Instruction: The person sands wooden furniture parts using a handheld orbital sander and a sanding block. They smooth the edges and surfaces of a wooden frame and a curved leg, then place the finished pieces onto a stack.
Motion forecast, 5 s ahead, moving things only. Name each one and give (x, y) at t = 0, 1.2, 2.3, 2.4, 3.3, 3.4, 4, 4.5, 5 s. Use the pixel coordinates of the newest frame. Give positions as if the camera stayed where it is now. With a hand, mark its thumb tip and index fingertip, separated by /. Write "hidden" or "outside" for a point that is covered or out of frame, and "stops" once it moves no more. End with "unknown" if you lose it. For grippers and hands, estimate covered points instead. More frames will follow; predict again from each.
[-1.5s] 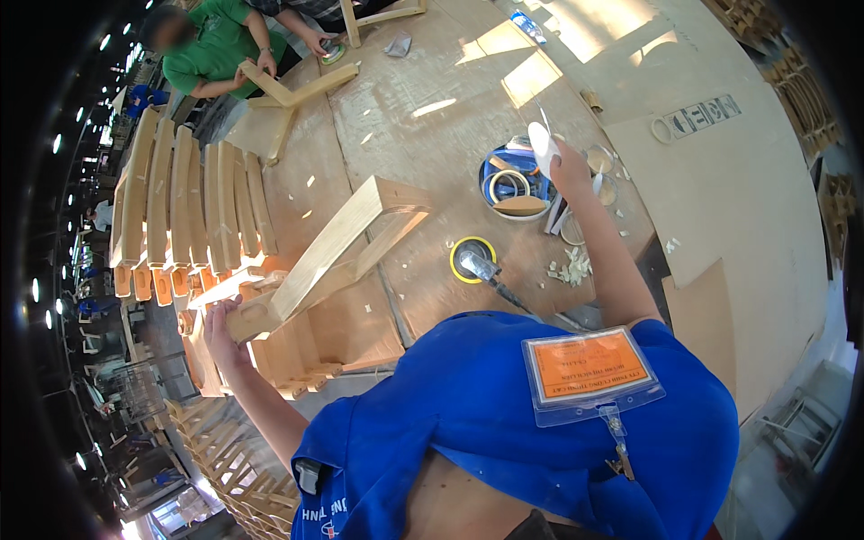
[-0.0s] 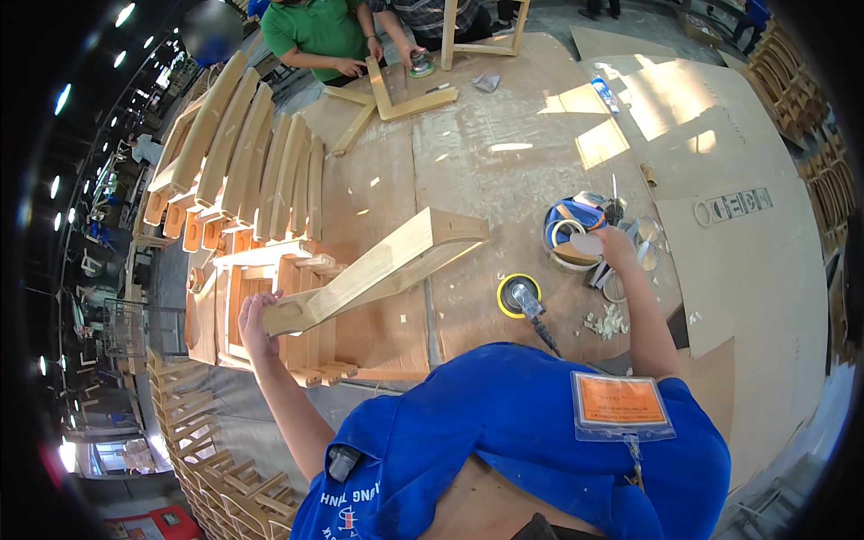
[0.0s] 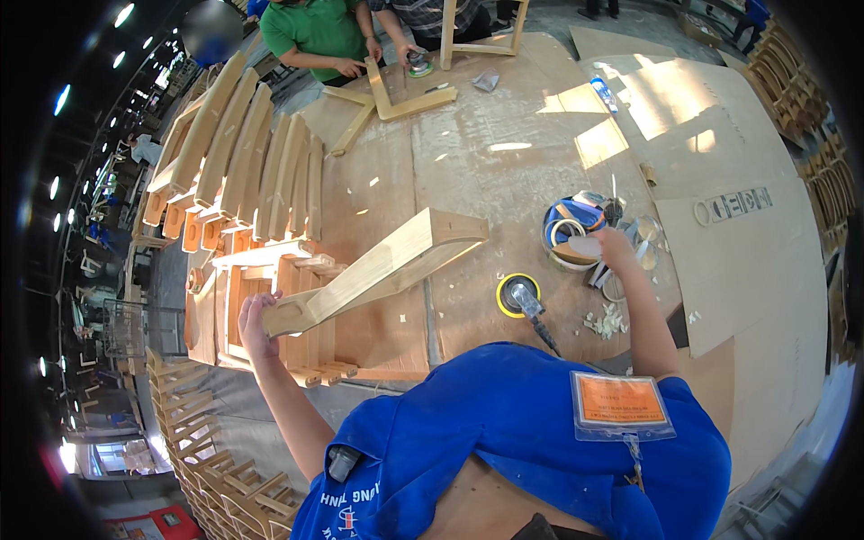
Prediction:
wooden chair frame with curved rail: (378, 270) (393, 312) (389, 222) (383, 213) (290, 244) (272, 256) (215, 343) (235, 335) (238, 326)
left hand: (256, 297)/(263, 303) (296, 331)/(301, 317) (361, 340)/(344, 312) (359, 342)/(335, 314) (320, 365)/(286, 333) (311, 366)/(286, 339) (273, 383)/(263, 373) (269, 367)/(263, 363) (264, 356)/(262, 353)
right hand: (601, 242)/(591, 237) (506, 244)/(488, 268) (577, 217)/(560, 157) (559, 201)/(548, 166) (452, 202)/(447, 187) (422, 187)/(419, 173) (296, 237)/(300, 228) (390, 267)/(391, 262) (440, 279)/(442, 273)

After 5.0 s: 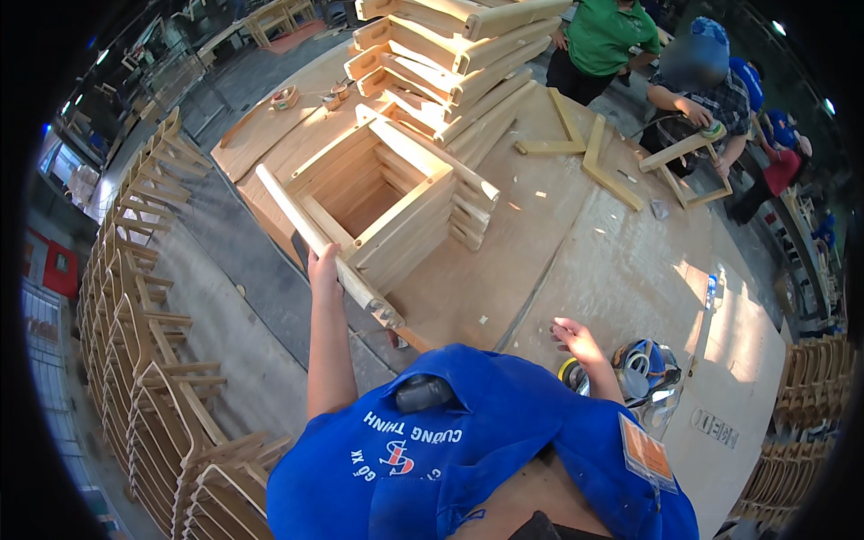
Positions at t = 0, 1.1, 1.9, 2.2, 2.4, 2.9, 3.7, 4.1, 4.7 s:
wooden chair frame with curved rail: (367, 200) (392, 190) stops
wooden chair frame with curved rail: (466, 9) (466, 9) outside outside outside outside (629, 304) (591, 315) (595, 322)
small piece of masking tape: hidden hidden hidden hidden hidden hidden (623, 290) (588, 311) (594, 318)
left hand: (335, 243)/(330, 236) (393, 226)/(381, 211) (475, 6)/(465, 21) (501, 20)/(494, 30) (501, 21)/(495, 28) (526, 22)/(521, 19) (553, 326)/(569, 327) (513, 346)/(527, 346) (524, 353)/(537, 352)
right hand: (554, 327)/(550, 321) (537, 361)/(540, 354) (548, 380)/(551, 379) (550, 398)/(553, 398) (547, 398)/(551, 396) (565, 366)/(568, 362) (611, 303)/(620, 286) (575, 326)/(588, 310) (597, 326)/(591, 327)

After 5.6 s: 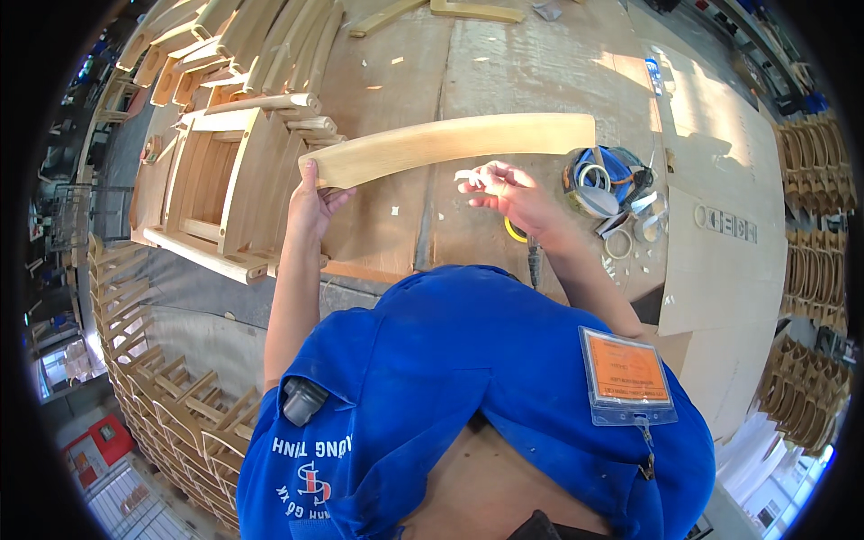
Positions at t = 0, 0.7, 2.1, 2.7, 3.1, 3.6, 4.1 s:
small piece of masking tape: (468, 177) (594, 208) hidden hidden hidden hidden hidden
left hand: (311, 160)/(332, 165) (296, 166)/(313, 169) (298, 158)/(321, 164) (314, 160)/(336, 163) (320, 159)/(341, 160) (327, 175)/(343, 175) (319, 166)/(301, 166)
right hand: (485, 177)/(484, 182) (604, 201)/(597, 204) (593, 275)/(600, 282) (620, 177)/(615, 183) (585, 99)/(585, 99) (563, 99)/(580, 87) (440, 120)/(451, 111)

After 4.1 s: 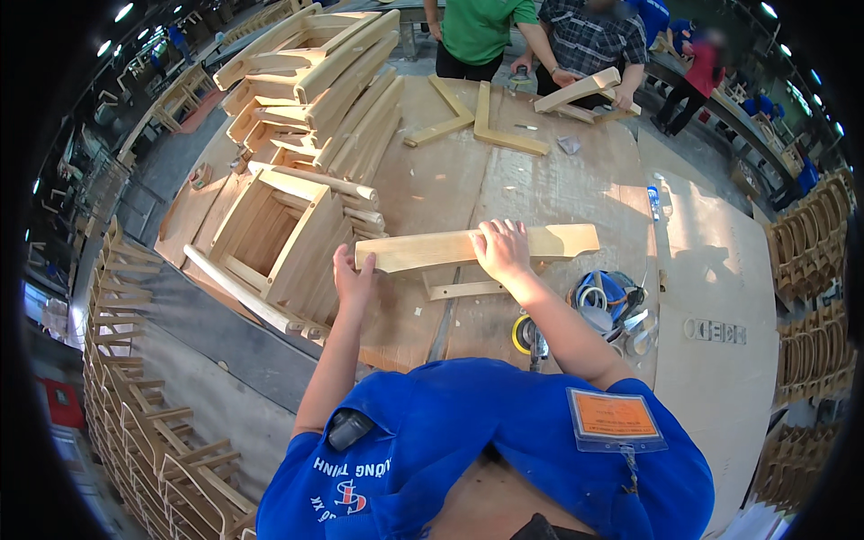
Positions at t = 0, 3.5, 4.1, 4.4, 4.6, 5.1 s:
wooden chair frame with curved rail: (475, 256) (486, 236) (501, 241) stops
right hand: (474, 238)/(484, 232) (522, 239)/(524, 196) (529, 249)/(531, 207) (527, 250)/(533, 210) (525, 255)/(533, 214) (519, 267)/(530, 218)

